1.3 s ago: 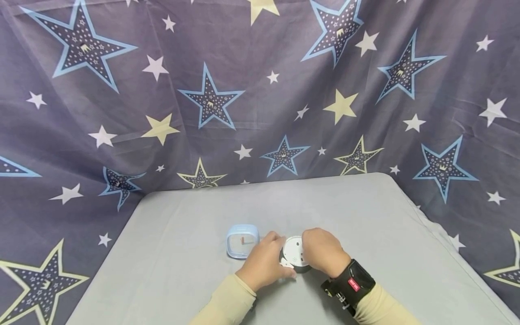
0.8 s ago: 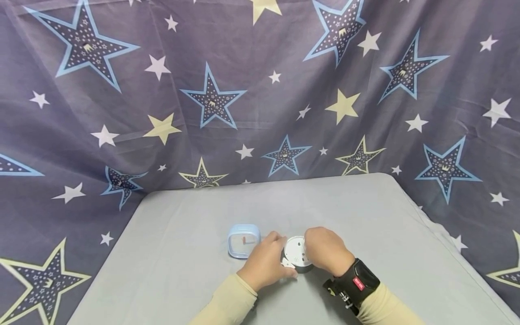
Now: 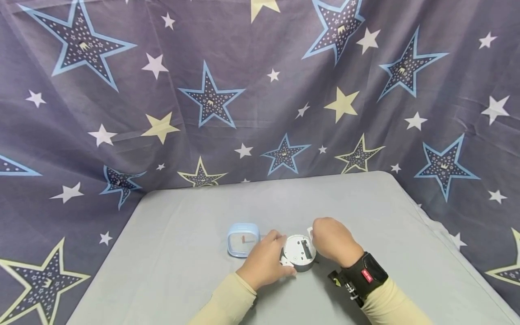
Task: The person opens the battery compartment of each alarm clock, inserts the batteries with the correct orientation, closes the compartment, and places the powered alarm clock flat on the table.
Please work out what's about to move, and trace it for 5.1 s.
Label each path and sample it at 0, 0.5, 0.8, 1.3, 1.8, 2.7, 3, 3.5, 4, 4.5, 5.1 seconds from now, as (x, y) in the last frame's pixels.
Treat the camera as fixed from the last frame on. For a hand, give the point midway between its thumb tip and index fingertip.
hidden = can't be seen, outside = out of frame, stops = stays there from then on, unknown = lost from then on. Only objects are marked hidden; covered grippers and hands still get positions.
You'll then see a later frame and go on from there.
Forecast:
white battery cover: (311, 235) (317, 231) (320, 230) (320, 234) stops
black AA battery: hidden hidden hidden hidden hidden hidden (343, 253) (343, 253) (342, 253) (340, 252) (333, 240)
right hand: (307, 234) (313, 228) (316, 226) (316, 229) (317, 232) (318, 232) (321, 230) (327, 236) (333, 244) (333, 242) (326, 229)

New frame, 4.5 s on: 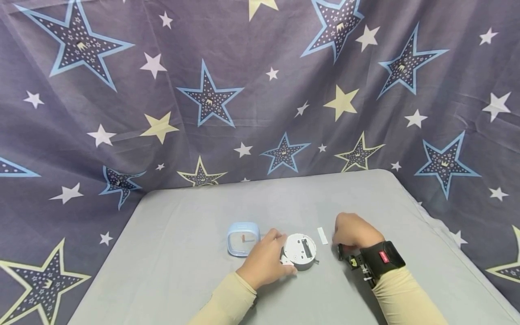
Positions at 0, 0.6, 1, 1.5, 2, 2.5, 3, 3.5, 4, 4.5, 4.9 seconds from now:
black AA battery: (340, 251) (333, 239) (326, 233) (318, 236) (312, 240) (308, 244) (307, 248) stops
right hand: (333, 240) (325, 228) (319, 224) (312, 227) (306, 231) (301, 236) (301, 243) stops

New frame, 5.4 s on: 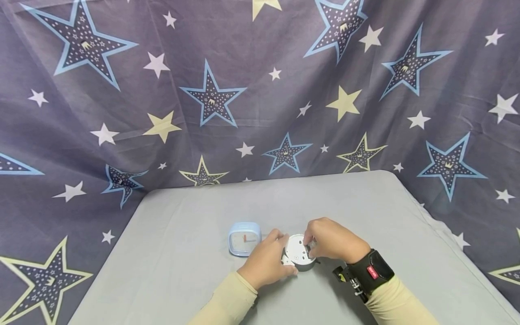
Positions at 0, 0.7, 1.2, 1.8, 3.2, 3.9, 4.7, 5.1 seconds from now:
white battery cover: hidden hidden hidden hidden (322, 232) (322, 234) (322, 235) (316, 243)
right hand: (302, 247) (300, 248) (300, 247) (301, 245) (317, 234) (319, 232) (319, 232) (312, 240)

